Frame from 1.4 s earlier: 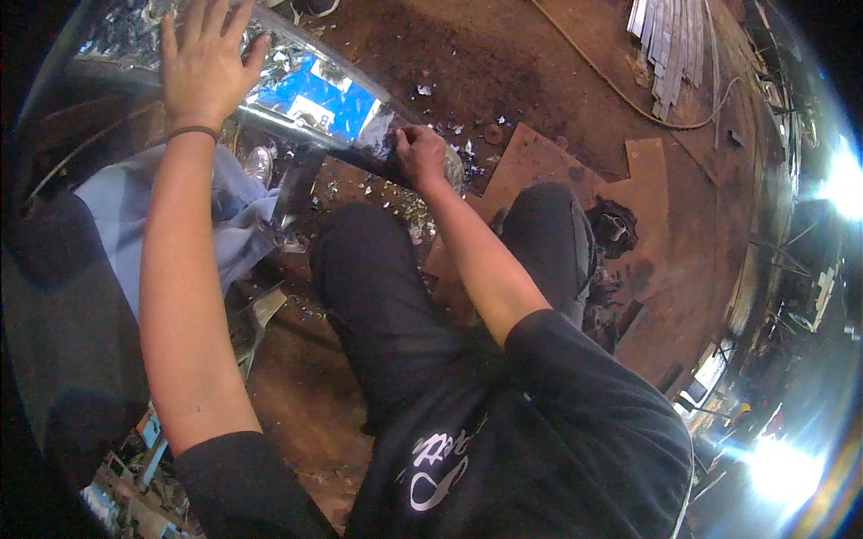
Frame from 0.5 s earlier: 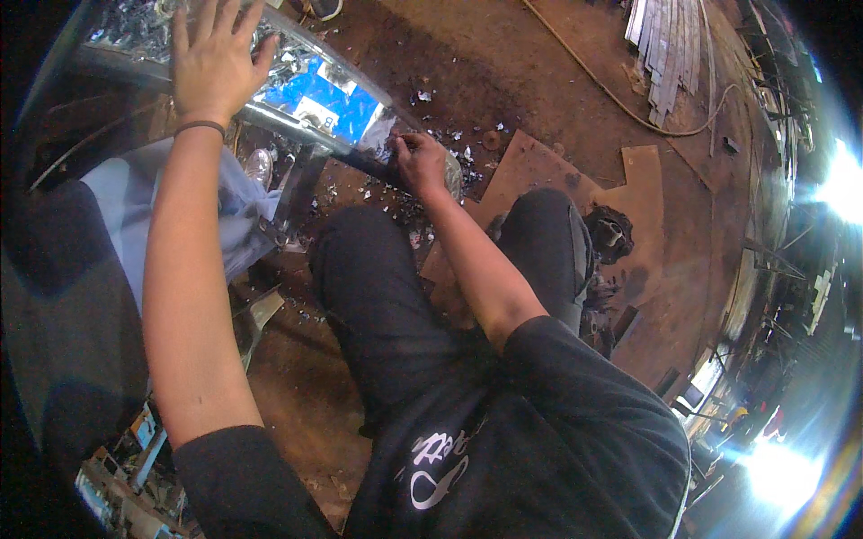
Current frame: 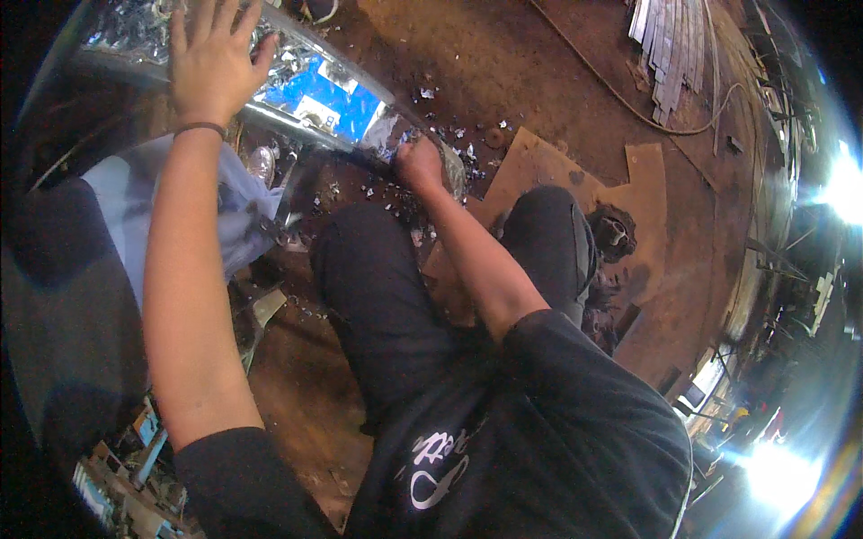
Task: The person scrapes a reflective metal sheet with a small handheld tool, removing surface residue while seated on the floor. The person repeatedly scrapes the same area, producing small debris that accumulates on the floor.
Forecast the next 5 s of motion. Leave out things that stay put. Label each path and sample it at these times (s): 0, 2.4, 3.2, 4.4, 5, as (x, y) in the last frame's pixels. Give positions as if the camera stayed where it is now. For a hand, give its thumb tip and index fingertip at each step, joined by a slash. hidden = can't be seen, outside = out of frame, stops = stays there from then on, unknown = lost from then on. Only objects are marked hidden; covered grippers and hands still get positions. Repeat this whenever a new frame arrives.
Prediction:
right hand: (405, 143)/(412, 150) (387, 150)/(393, 145) stops

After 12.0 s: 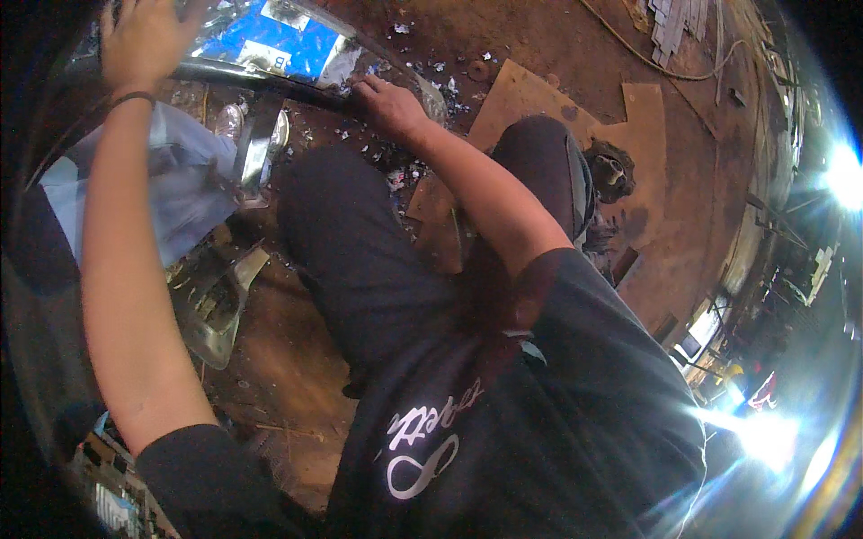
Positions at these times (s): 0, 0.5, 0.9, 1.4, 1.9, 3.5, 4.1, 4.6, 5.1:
small handheld scraper blade: (356, 84) (354, 89) (356, 93) (351, 98) (361, 112) (340, 99) (360, 85) (351, 92) (355, 76)
left hand: outside outside outside outside outside (177, 5)/outside (189, 3)/outside (178, 4)/outside (184, 1)/outside
right hand: (363, 109)/(352, 85) (360, 106)/(355, 85) (356, 104)/(356, 91) (350, 107)/(356, 95) (359, 118)/(366, 116) (346, 106)/(354, 97) (351, 89)/(359, 90) (348, 97)/(358, 96) (359, 75)/(362, 91)

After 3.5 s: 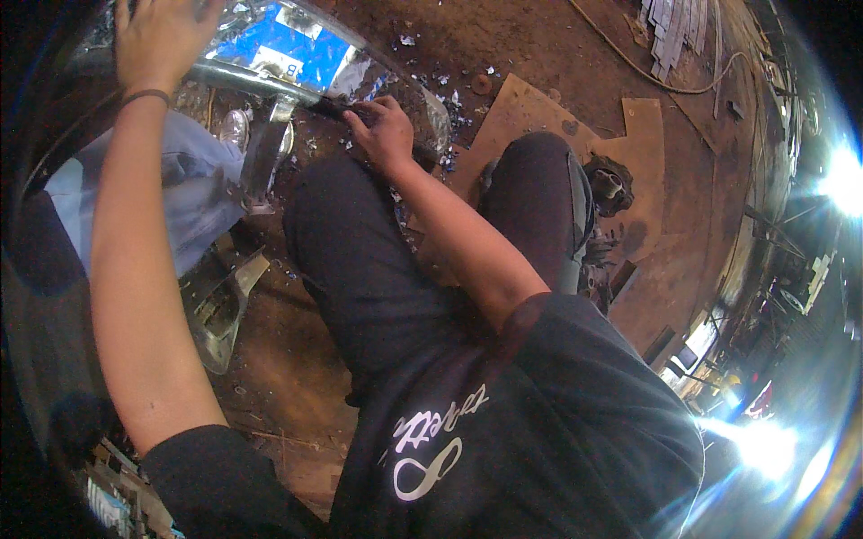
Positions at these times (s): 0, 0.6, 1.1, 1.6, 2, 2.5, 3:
small handheld scraper blade: (348, 109) (368, 96) (359, 102) (364, 87) (363, 102) (357, 105) (356, 105)
right hand: (354, 115)/(362, 107) (359, 100)/(367, 101) (356, 107)/(366, 106) (368, 86)/(370, 101) (359, 112)/(383, 76) (351, 116)/(378, 77) (347, 112)/(384, 72)

